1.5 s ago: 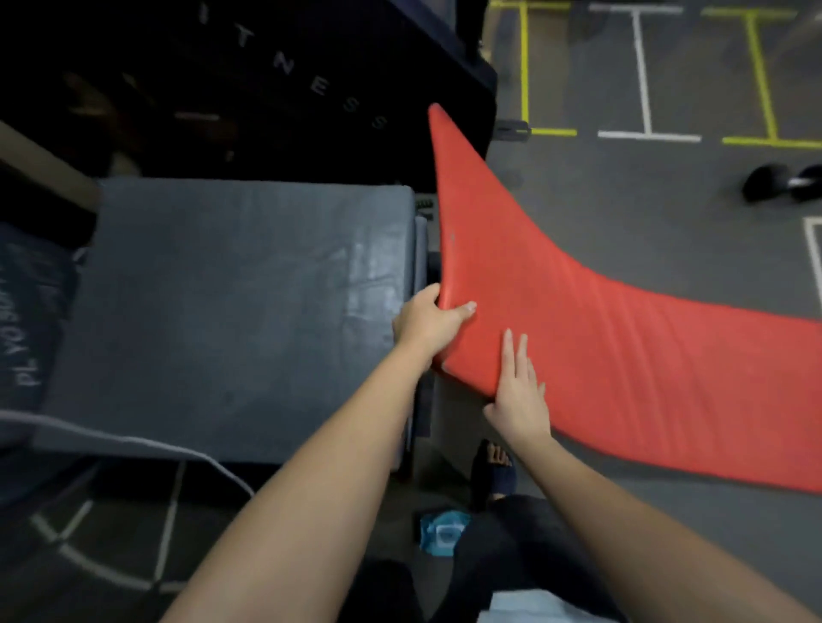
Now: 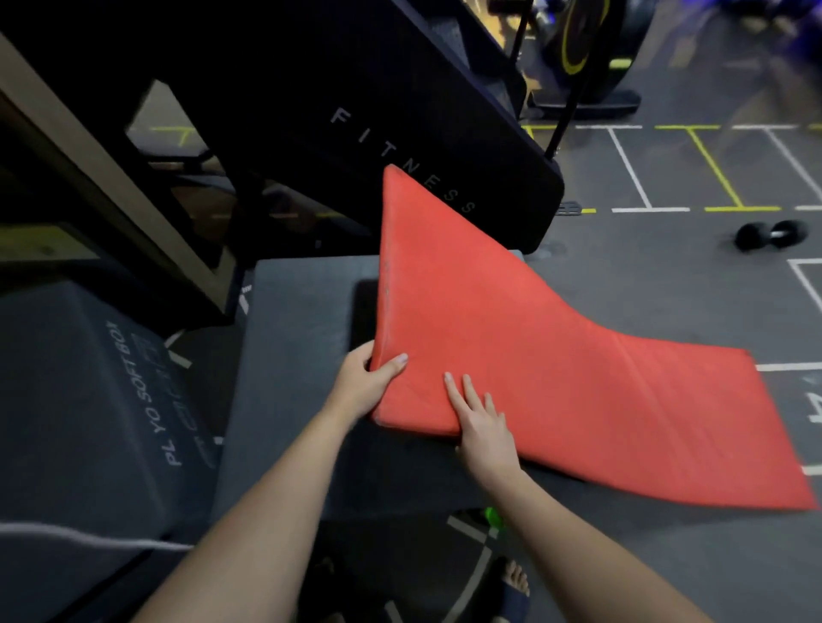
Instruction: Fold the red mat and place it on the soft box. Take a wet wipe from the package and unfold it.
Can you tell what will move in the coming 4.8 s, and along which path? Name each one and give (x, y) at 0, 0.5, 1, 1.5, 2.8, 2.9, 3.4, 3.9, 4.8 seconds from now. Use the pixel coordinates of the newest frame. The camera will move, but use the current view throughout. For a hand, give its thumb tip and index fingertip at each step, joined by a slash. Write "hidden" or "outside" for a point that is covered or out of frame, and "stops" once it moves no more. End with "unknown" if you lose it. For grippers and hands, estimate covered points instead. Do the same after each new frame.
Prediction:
red exercise mat: (565, 379) (383, 370) (372, 388) (440, 488) stops
blue wet wipe package: (596, 582) (596, 582) (596, 582) (596, 582) (603, 585) (600, 583) (602, 531) (485, 519) (414, 523)
left hand: (405, 361)/(403, 350) (228, 421)/(227, 412) (253, 468)/(236, 452) (327, 470)/(331, 452) (560, 550)/(572, 546) (561, 547)/(574, 543) (559, 538)/(570, 527) (459, 521)/(468, 522) (396, 513)/(406, 518)
right hand: (468, 438)/(450, 372) (303, 464)/(275, 420) (319, 485)/(305, 456) (388, 475)/(379, 457) (583, 586)/(593, 587) (588, 585)/(594, 591) (621, 569)/(619, 560) (515, 535)/(515, 524) (419, 535)/(426, 528)

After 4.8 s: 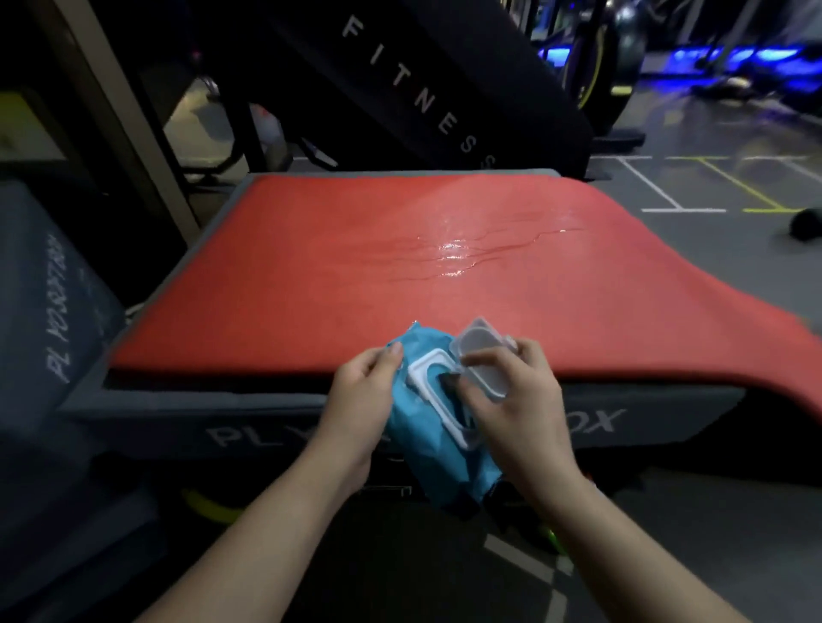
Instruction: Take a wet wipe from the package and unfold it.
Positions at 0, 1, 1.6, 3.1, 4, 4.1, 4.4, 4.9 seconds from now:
blue wet wipe package: (434, 414) (462, 401) (533, 425) (446, 448) (442, 439) (439, 438) (440, 445) (457, 461)
white wet wipe: hidden hidden (548, 382) (463, 416) (468, 393) (462, 397) (463, 384) (453, 356)
left hand: (401, 348)/(419, 366) (466, 347)/(449, 321) (505, 352)/(498, 344) (435, 368)/(408, 347) (433, 361)/(410, 338) (432, 364)/(411, 341) (423, 365)/(405, 345) (432, 374)/(401, 340)
right hand: (445, 379)/(459, 368) (479, 378)/(480, 379) (562, 389)/(565, 396) (484, 420)/(477, 404) (470, 443)/(461, 424) (462, 443)/(458, 437) (508, 370)/(505, 374) (466, 392)/(476, 364)

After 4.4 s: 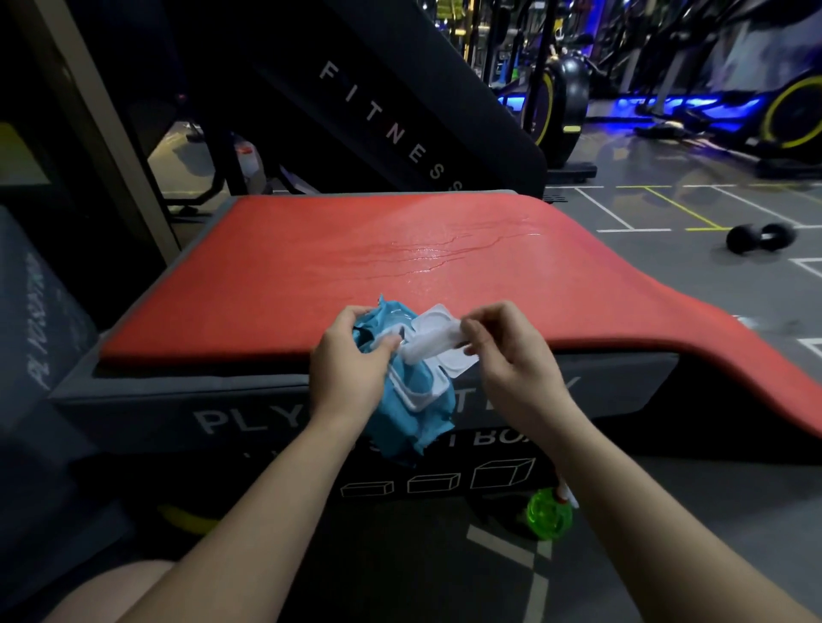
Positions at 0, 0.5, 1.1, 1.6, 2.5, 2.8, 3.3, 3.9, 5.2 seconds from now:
blue wet wipe package: (411, 382) (426, 388) (428, 387) (426, 395) (412, 392) (418, 396) (424, 395) (427, 386) (478, 367)
white wet wipe: (430, 338) (422, 315) (433, 317) (446, 331) (437, 321) (439, 333) (442, 340) (447, 330) (561, 378)
left hand: (397, 331)/(380, 315) (404, 338)/(376, 306) (408, 331)/(404, 323) (406, 351)/(430, 353) (437, 339)/(419, 335) (433, 339)/(423, 343) (426, 336)/(421, 342) (440, 334)/(425, 343) (456, 330)/(430, 313)
right hand: (468, 324)/(465, 326) (433, 343)/(441, 322) (450, 323)/(461, 325) (448, 339)/(443, 347) (449, 324)/(440, 324) (441, 334)/(452, 345) (454, 320)/(459, 332) (443, 340)/(456, 324) (548, 310)/(521, 327)

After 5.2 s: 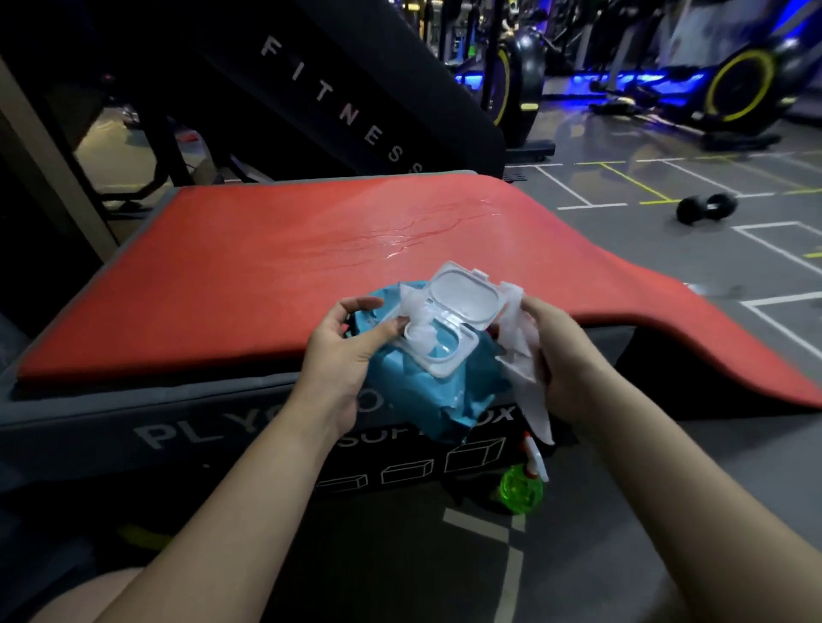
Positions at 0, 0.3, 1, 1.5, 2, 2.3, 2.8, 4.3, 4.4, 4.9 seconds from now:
blue wet wipe package: (433, 357) (520, 402) (612, 544) stops
white wet wipe: (521, 360) (693, 385) (719, 421) (495, 334) (422, 371) (436, 333) (494, 316) (353, 340) (359, 342) (409, 312)
left hand: (411, 319)/(384, 302) (525, 373)/(480, 322) (616, 397)/(615, 399) (478, 327)/(481, 329) (359, 301)/(366, 305) (426, 250)/(430, 258) (434, 264)/(477, 316) (361, 308)/(356, 314) (364, 307)/(364, 305) (389, 293)/(371, 289)
right hand: (505, 292)/(480, 310) (696, 311)/(663, 342) (712, 356)/(695, 397) (508, 282)/(478, 318) (413, 314)/(401, 317) (413, 314)/(415, 320) (509, 244)/(467, 265) (420, 289)/(420, 291) (401, 298)/(398, 308) (450, 284)/(436, 290)

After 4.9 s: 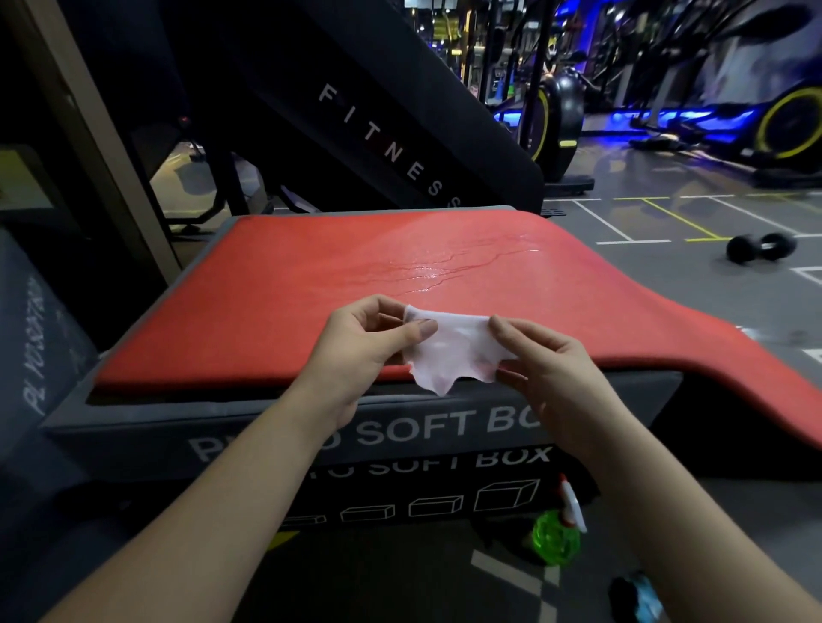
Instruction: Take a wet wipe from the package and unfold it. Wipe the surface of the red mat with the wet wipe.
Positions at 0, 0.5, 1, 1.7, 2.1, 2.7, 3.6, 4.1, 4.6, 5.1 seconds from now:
red exercise mat: (447, 288) (447, 288) (447, 288) (447, 288) (447, 288) (447, 288) (447, 288) (524, 320) (551, 328) (521, 318)
white wet wipe: (452, 348) (451, 364) (441, 355) (445, 358) (443, 369) (389, 351) (291, 341) (435, 376) (481, 371) (392, 321)
left hand: (434, 329)/(417, 324) (443, 343)/(449, 352) (422, 361)/(424, 342) (438, 377)/(428, 342) (428, 369)/(417, 368) (380, 334)/(384, 334) (277, 328)/(284, 333) (425, 359)/(424, 364) (467, 353)/(472, 359) (387, 312)/(390, 310)
right hand: (494, 323)/(479, 327) (481, 333)/(473, 333) (480, 350)/(474, 337) (464, 362)/(464, 328) (465, 356)/(466, 350) (445, 363)/(426, 328) (447, 348)/(396, 312) (595, 396)/(542, 334) (621, 440)/(588, 363) (398, 327)/(396, 326)

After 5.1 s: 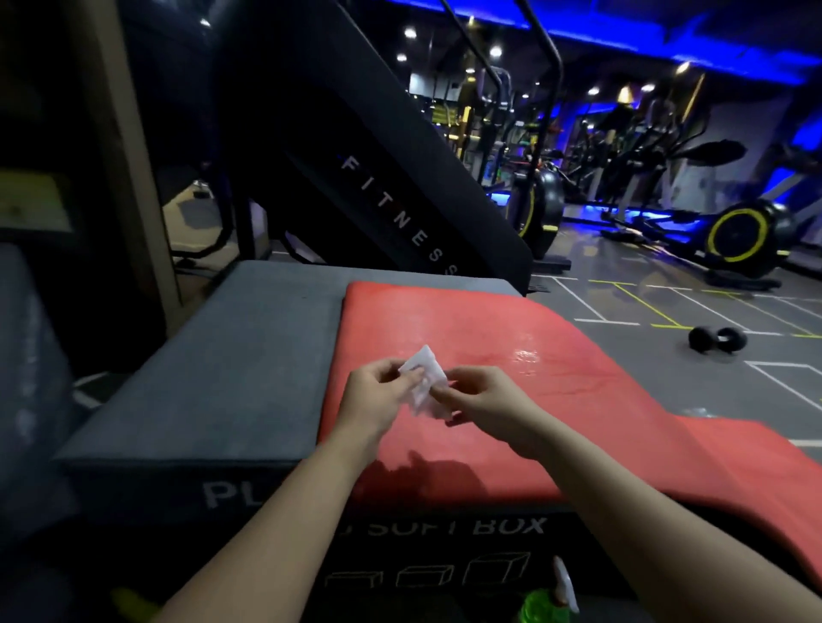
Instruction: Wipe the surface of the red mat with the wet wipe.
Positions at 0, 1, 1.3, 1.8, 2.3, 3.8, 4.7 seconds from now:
red exercise mat: (533, 392) (533, 392) (525, 400) (521, 405) stops
white wet wipe: (425, 382) (414, 372) (419, 391) (416, 400) (374, 302) (336, 311) (342, 327)
left hand: (420, 374)/(423, 372) (363, 377)/(326, 366) (375, 400)/(335, 403) (368, 408)/(331, 378) (315, 350)/(307, 335) stops
right hand: (433, 388)/(428, 387) (427, 380)/(426, 380) (432, 403)/(431, 400) (432, 400)/(417, 391) (390, 305)/(371, 303) (356, 316)/(335, 321) (360, 332)/(342, 334)

